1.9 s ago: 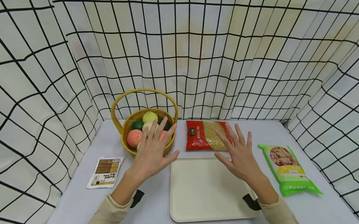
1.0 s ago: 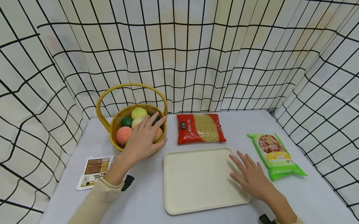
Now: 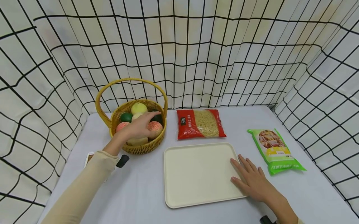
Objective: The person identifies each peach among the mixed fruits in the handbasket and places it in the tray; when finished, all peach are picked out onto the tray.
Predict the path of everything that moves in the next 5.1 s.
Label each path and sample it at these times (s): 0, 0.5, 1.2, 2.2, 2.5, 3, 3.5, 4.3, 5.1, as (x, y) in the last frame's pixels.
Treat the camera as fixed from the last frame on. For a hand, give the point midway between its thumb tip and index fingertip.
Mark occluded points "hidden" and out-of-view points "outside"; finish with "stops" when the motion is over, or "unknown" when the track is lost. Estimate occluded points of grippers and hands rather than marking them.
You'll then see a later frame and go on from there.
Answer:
pink and cream peach: (154, 129) (155, 129) (156, 129) (152, 120) (152, 117) (162, 124) (176, 135) (185, 149) (186, 156)
left hand: (151, 122) (151, 128) (153, 128) (151, 121) (151, 118) (162, 125) (176, 136) (185, 150) (185, 157)

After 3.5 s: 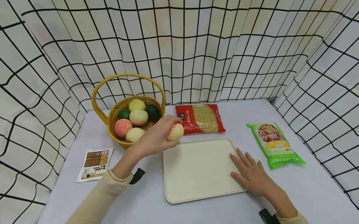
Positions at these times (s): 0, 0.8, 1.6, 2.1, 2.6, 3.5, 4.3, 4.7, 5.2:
pink and cream peach: (174, 131) (184, 145) (185, 152) (186, 153) (189, 156) stops
left hand: (174, 132) (184, 146) (185, 152) (186, 153) (188, 157) (170, 128) (144, 110) (142, 114) (142, 115)

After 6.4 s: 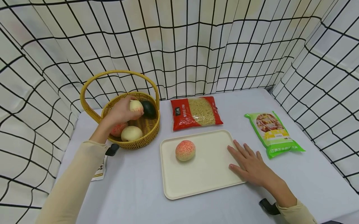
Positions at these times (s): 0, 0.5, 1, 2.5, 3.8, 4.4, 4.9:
mostly cream peach: (135, 108) (138, 110) (148, 115) (193, 175) (199, 177) stops
left hand: (134, 105) (138, 108) (148, 114) (194, 176) (200, 180) (171, 149) (126, 114)

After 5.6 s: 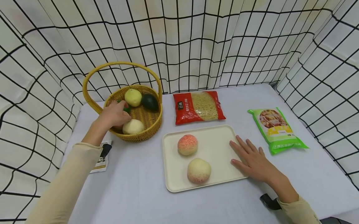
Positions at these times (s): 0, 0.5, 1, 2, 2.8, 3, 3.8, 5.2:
pink speckled peach: (121, 119) (122, 118) (125, 119) (125, 108) (144, 110) (153, 113) (210, 139) (231, 170)
left hand: (121, 112) (121, 116) (123, 120) (125, 107) (143, 109) (153, 113) (210, 141) (226, 170)

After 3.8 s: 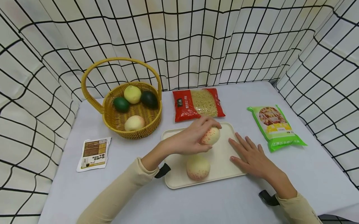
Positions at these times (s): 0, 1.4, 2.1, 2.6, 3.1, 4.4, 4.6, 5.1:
pink speckled peach: (210, 136) (230, 166) (227, 164) stops
cream peach with pink blush: (135, 123) (135, 123) (135, 123) (135, 123) (135, 123) (136, 116) (137, 112) (156, 111)
left hand: (209, 137) (225, 166) (220, 155) (171, 113) (137, 111) (138, 110) (139, 106) (158, 106)

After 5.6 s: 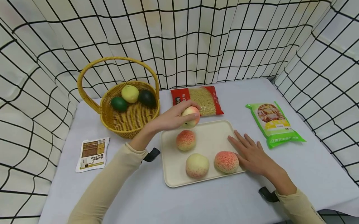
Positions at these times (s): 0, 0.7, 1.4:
cream peach with pink blush: (191, 116) (213, 131) (211, 135)
left hand: (192, 114) (212, 130) (214, 137)

